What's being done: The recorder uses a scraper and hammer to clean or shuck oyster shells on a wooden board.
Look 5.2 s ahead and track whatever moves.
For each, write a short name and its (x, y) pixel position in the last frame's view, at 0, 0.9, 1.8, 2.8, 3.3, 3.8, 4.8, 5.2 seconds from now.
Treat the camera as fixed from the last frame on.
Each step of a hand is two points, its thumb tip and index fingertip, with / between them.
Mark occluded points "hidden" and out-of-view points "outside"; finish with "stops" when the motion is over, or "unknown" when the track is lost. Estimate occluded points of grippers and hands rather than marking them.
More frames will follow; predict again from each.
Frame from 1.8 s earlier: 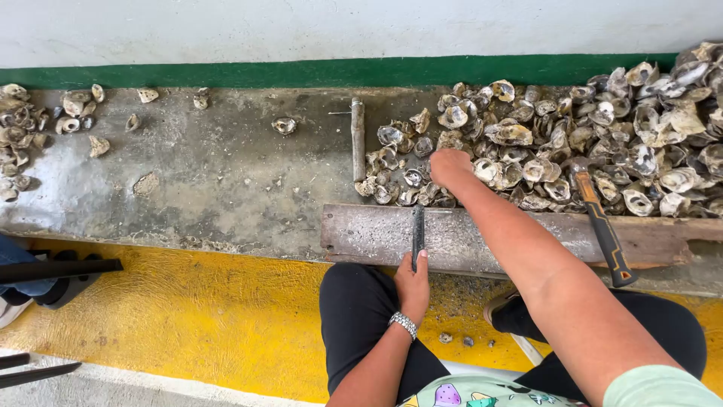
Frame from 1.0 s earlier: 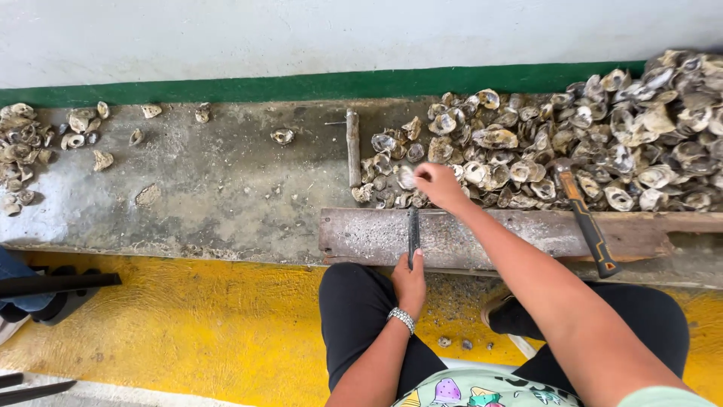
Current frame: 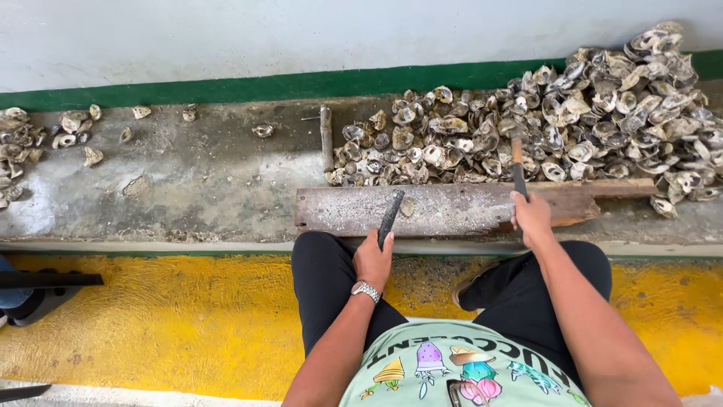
hammer with orange and black handle: (519, 174) (475, 238) (456, 236) (447, 236) (456, 236) (498, 195) (510, 202) (510, 202)
dark stick tool with a nail tip: (390, 218) (404, 212) (401, 213) (403, 212) (402, 215) (403, 218) (403, 221) (390, 217)
small pale brownish oyster shell: (407, 207) hidden hidden hidden hidden hidden (443, 210) (452, 210)
left hand: (391, 233)/(383, 236) (402, 228)/(388, 229) (399, 229)/(386, 222) (400, 231)/(385, 223) (399, 233)/(385, 225) (401, 235)/(385, 225) (404, 239)/(409, 245) (392, 234)/(396, 243)
right hand: (511, 194)/(513, 202) (476, 253)/(463, 250) (459, 255)/(448, 253) (458, 253)/(449, 254) (459, 259)/(451, 259) (495, 208)/(503, 206) (432, 220)/(435, 204) (442, 222)/(452, 199)

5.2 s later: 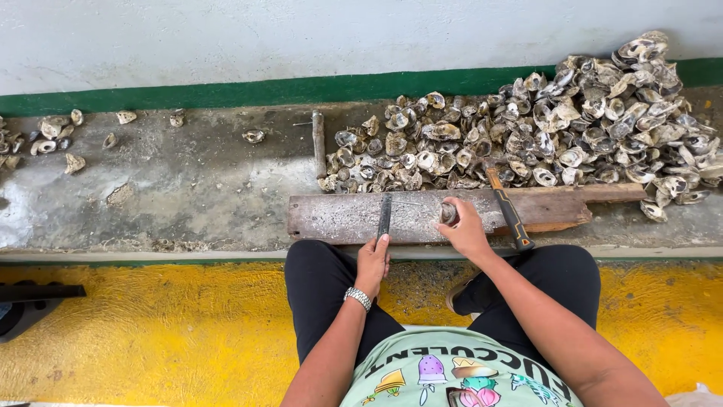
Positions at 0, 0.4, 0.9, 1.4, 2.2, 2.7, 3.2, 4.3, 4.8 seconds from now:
dark stick tool with a nail tip: (384, 219) (379, 221) (382, 221) (383, 230) (385, 222) (384, 221) (384, 222) (389, 225) (400, 228)
small pale brownish oyster shell: (448, 213) (450, 217) (365, 165) (34, 189) stops
round gray-white oyster shell: hidden hidden hidden (366, 176) (366, 176) (366, 176) (352, 163) (417, 206) (417, 206)
left hand: (386, 237)/(391, 245) (384, 236)/(387, 245) (387, 234)/(390, 245) (388, 234)/(389, 249) (389, 234)/(392, 247) (389, 234)/(391, 245) (388, 233)/(391, 245) (392, 239)/(383, 239) (400, 245)/(386, 238)
right hand: (435, 224)/(446, 200) (445, 232)/(445, 202) (365, 175)/(382, 153) (366, 205)/(366, 199) (387, 180)/(385, 177) (379, 157)/(378, 154) (349, 170)/(357, 168) (486, 204)/(499, 182) (495, 221)/(498, 229)

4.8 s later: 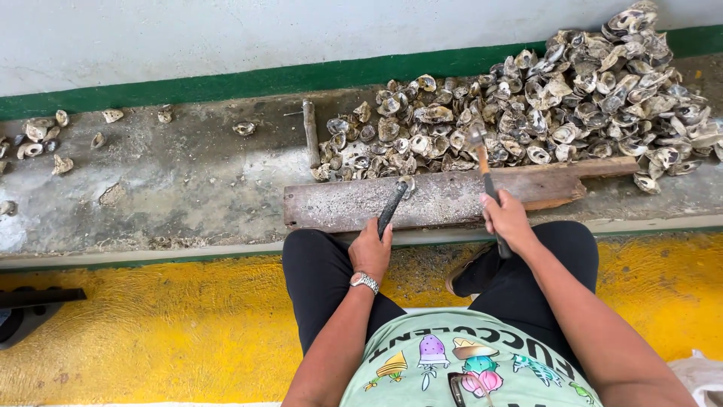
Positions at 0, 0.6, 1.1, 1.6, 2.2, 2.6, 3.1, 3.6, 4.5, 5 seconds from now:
hammer with orange and black handle: (489, 187) (448, 232) (446, 234) (445, 231) (442, 233) (446, 235) (444, 234) (440, 234) (447, 233) (488, 186)
right hand: (482, 197)/(485, 206) (447, 244)/(446, 246) (445, 251)/(445, 247) (445, 248)/(447, 245) (445, 253)/(447, 247) (445, 252)/(448, 248) (445, 251)/(447, 248) (443, 251)/(446, 251) (449, 253)/(450, 252) (483, 197)/(491, 198)

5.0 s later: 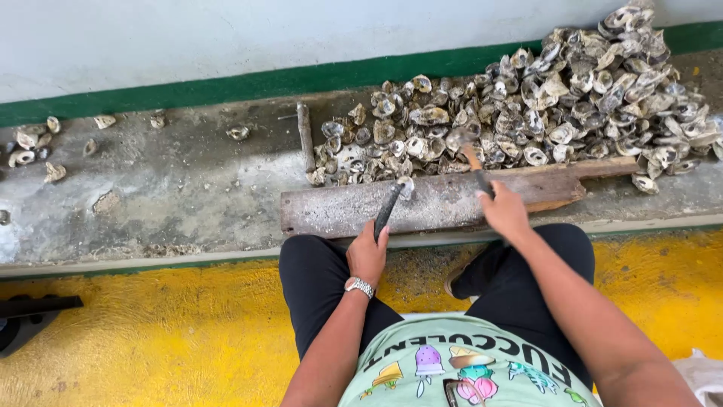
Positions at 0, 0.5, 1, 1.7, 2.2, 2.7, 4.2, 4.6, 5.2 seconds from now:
dark stick tool with a nail tip: (386, 210) (410, 223) (400, 215) (379, 206) (366, 210) (368, 214) stops
round gray-white oyster shell: (406, 187) (439, 203) (440, 201) (440, 195) (443, 199) hidden (72, 130) stops
small dark gray oyster shell: hidden hidden hidden hidden hidden hidden hidden (325, 152) (391, 161)
left hand: (386, 227)/(375, 222) (404, 240)/(394, 227) (397, 232)/(385, 220) (382, 222)/(371, 214) (367, 222)/(374, 236) stops
right hand: (478, 194)/(486, 195) (448, 188)/(448, 173) (439, 203)/(438, 194) (444, 196)/(438, 186) (444, 196)/(442, 187) (405, 161)/(404, 160) (330, 158)/(334, 151) (322, 155)/(332, 150) (390, 177)/(394, 158)

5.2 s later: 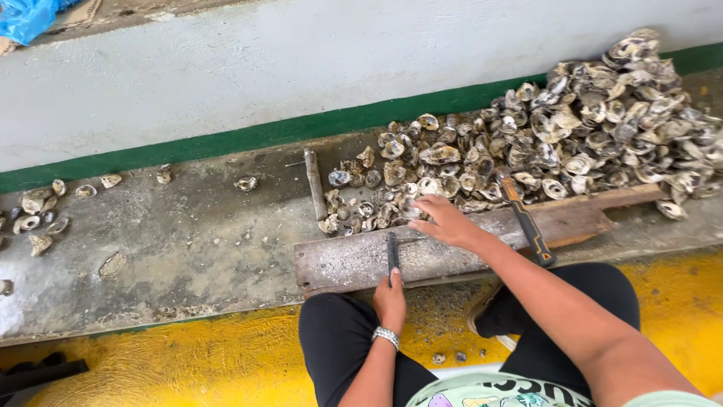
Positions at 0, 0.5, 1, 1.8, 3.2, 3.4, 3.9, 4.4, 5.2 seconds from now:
hammer with orange and black handle: (522, 217) (522, 217) (526, 216) (513, 258) (497, 306) (495, 299) (494, 313) (499, 312) (511, 247)
dark stick tool with a nail tip: (393, 259) (395, 257) (414, 264) (422, 265) (427, 268) stops
small dark gray oyster shell: (413, 210) (450, 246) (444, 244) (444, 244) hidden hidden hidden hidden (446, 250)
left hand: (395, 270)/(398, 285) (400, 271)/(395, 284) (417, 280)/(406, 281) (423, 283)/(408, 282) (427, 284)/(411, 281) (428, 284)/(412, 283) (427, 285)/(412, 285) (428, 284)/(411, 281) (428, 286)/(413, 277)
right hand: (412, 226)/(414, 204) (455, 256)/(448, 237) (522, 235)/(536, 212) (512, 283)/(509, 278) (506, 327)/(502, 310) (503, 320)/(503, 314) (504, 329)/(503, 313) (503, 329)/(502, 315) (503, 250)/(514, 247)

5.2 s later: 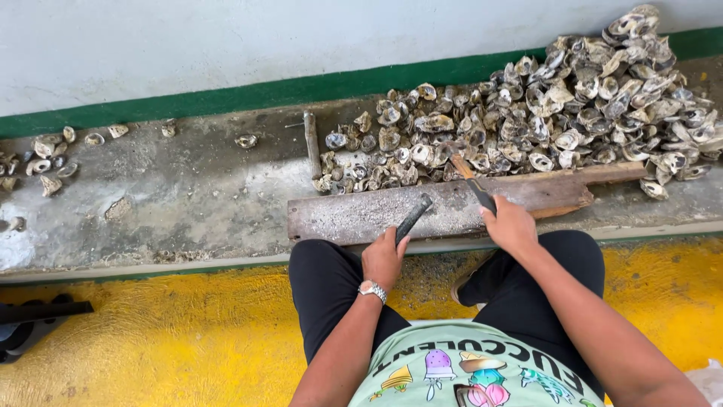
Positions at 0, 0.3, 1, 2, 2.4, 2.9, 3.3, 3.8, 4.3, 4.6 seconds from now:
dark stick tool with a nail tip: (409, 220) (400, 218) (411, 218) (392, 213) (382, 213) stops
small dark gray oyster shell: (427, 206) (421, 198) (433, 196) (461, 196) (387, 163) hidden hidden hidden hidden hidden
left hand: (407, 237)/(394, 230) (402, 234)/(390, 231) (409, 235)/(395, 226) (394, 227)/(387, 226) (388, 225)/(382, 231) stops
right hand: (481, 210)/(493, 209) (484, 202)/(499, 194) (434, 195)/(429, 190) (465, 195)/(463, 192) (382, 164)/(387, 152) (437, 196)/(432, 193) (493, 202)/(489, 199) (520, 162)/(517, 160) (496, 148)/(493, 144) (491, 145)/(490, 137)

